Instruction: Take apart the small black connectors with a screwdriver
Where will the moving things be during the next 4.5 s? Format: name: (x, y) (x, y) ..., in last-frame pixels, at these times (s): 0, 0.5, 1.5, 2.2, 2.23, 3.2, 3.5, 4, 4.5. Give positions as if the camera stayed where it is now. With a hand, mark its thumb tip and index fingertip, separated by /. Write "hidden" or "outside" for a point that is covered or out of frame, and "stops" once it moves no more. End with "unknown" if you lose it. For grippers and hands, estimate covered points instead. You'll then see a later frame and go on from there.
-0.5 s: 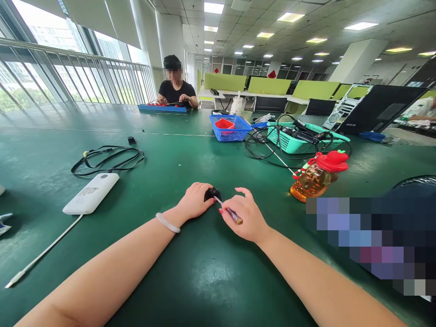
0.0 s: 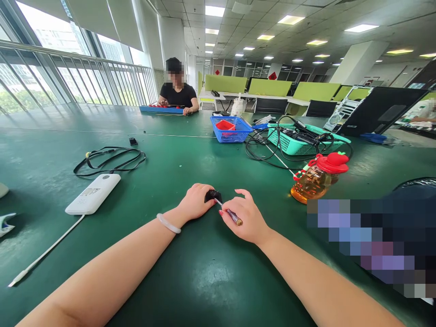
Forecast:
right hand: (223, 210)/(225, 215) (222, 212)/(215, 214) stops

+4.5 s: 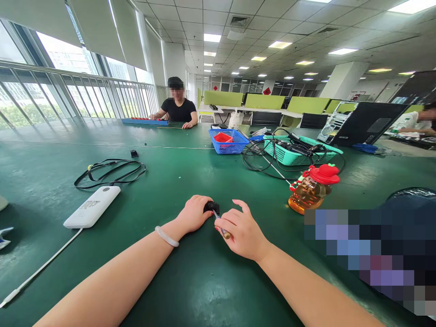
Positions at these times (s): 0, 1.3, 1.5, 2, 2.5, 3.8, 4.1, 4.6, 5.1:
small silver screwdriver: (221, 226) (223, 227) (223, 228) (225, 225) (225, 224) (240, 204) stops
left hand: (210, 212)/(214, 205) (211, 212)/(214, 204) (211, 212)/(214, 204) (211, 212)/(214, 204) (211, 212)/(214, 205) (214, 218)/(214, 209) (214, 216)/(215, 207) (217, 222)/(220, 212) (218, 220)/(221, 211)
right hand: (222, 226)/(217, 227) (222, 227)/(218, 229) (221, 228)/(218, 230) (223, 225)/(219, 226) (224, 224)/(220, 226) (241, 197)/(240, 201) (240, 198)/(237, 201) (240, 196)/(239, 203) (242, 194)/(241, 202)

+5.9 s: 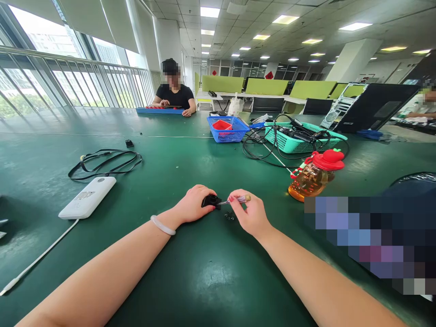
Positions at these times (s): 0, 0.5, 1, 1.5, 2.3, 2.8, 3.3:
small silver screwdriver: (236, 200) (238, 196) (223, 219) (238, 194) (227, 209) (235, 199) (255, 192)
left hand: (214, 207)/(217, 198) (214, 208)/(215, 197) (213, 205)/(214, 195) (213, 206)/(215, 195) (214, 207)/(215, 195) (214, 206)/(215, 197) (206, 189)/(212, 179)
right hand: (231, 197)/(229, 203) (232, 192)/(230, 200) (217, 218)/(219, 221) (237, 190)/(235, 195) (220, 208)/(218, 215) (231, 195)/(228, 202) (258, 179)/(256, 192)

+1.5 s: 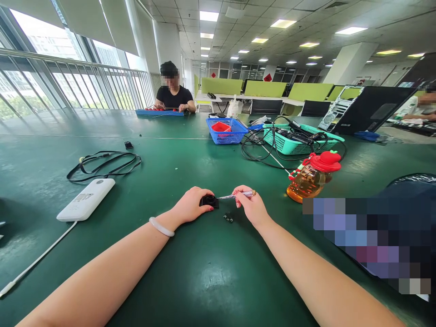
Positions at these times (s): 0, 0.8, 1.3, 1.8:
small silver screwdriver: (236, 195) (226, 211) (234, 201) (254, 193)
left hand: (212, 207)/(214, 197) (213, 209)/(214, 196) (213, 208)/(214, 199) (205, 191)/(210, 181)
right hand: (235, 192)/(234, 197) (219, 209)/(217, 216) (230, 197)/(227, 203) (256, 181)/(254, 193)

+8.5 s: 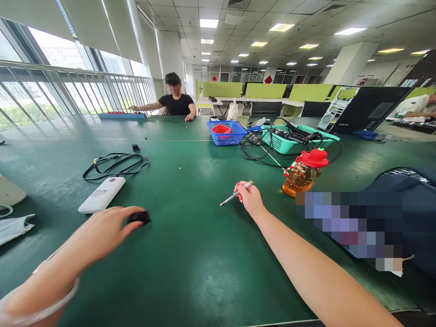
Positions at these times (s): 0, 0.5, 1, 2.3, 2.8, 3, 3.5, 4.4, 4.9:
small silver screwdriver: (236, 193) (233, 204) (225, 208) (222, 210) (223, 209) (225, 204) (230, 190) stops
small black connector: (139, 218) (212, 192) (207, 192) (207, 192) (207, 192) (207, 190) (207, 192) (213, 201) (213, 201)
left hand: (140, 220)/(143, 212) (211, 194)/(213, 185) (208, 196)/(208, 183) (208, 196)/(210, 187) (209, 196)/(211, 188) (209, 196)/(211, 188) (209, 195)/(210, 188) (215, 205)/(219, 197) (215, 205)/(220, 198)
right hand: (235, 184)/(236, 194) (223, 199)/(230, 210) (217, 206)/(219, 210) (216, 208)/(216, 210) (217, 206)/(218, 209) (218, 204)/(219, 207) (225, 192)/(226, 191) (232, 186)/(232, 186) (234, 183)/(234, 187)

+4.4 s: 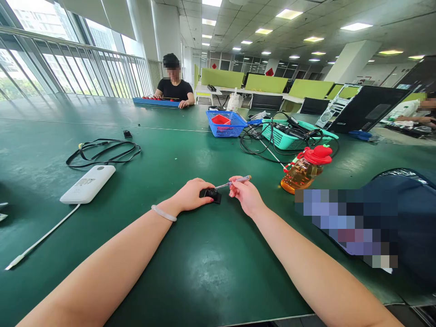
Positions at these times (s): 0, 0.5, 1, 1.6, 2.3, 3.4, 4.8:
small silver screwdriver: (233, 183) (232, 185) (241, 181) (225, 194) (222, 191) (223, 188) (239, 187)
left hand: (212, 199)/(217, 191) (212, 199)/(218, 191) (211, 194)/(214, 186) (210, 194)/(212, 184) (209, 194)/(212, 184) (211, 192)/(213, 183) (221, 207)/(224, 190)
right hand: (231, 180)/(231, 180) (234, 177)/(233, 182) (234, 180)/(234, 185) (220, 194)/(219, 198) (217, 192)/(214, 195) (222, 189)/(220, 175) (242, 173)/(243, 175)

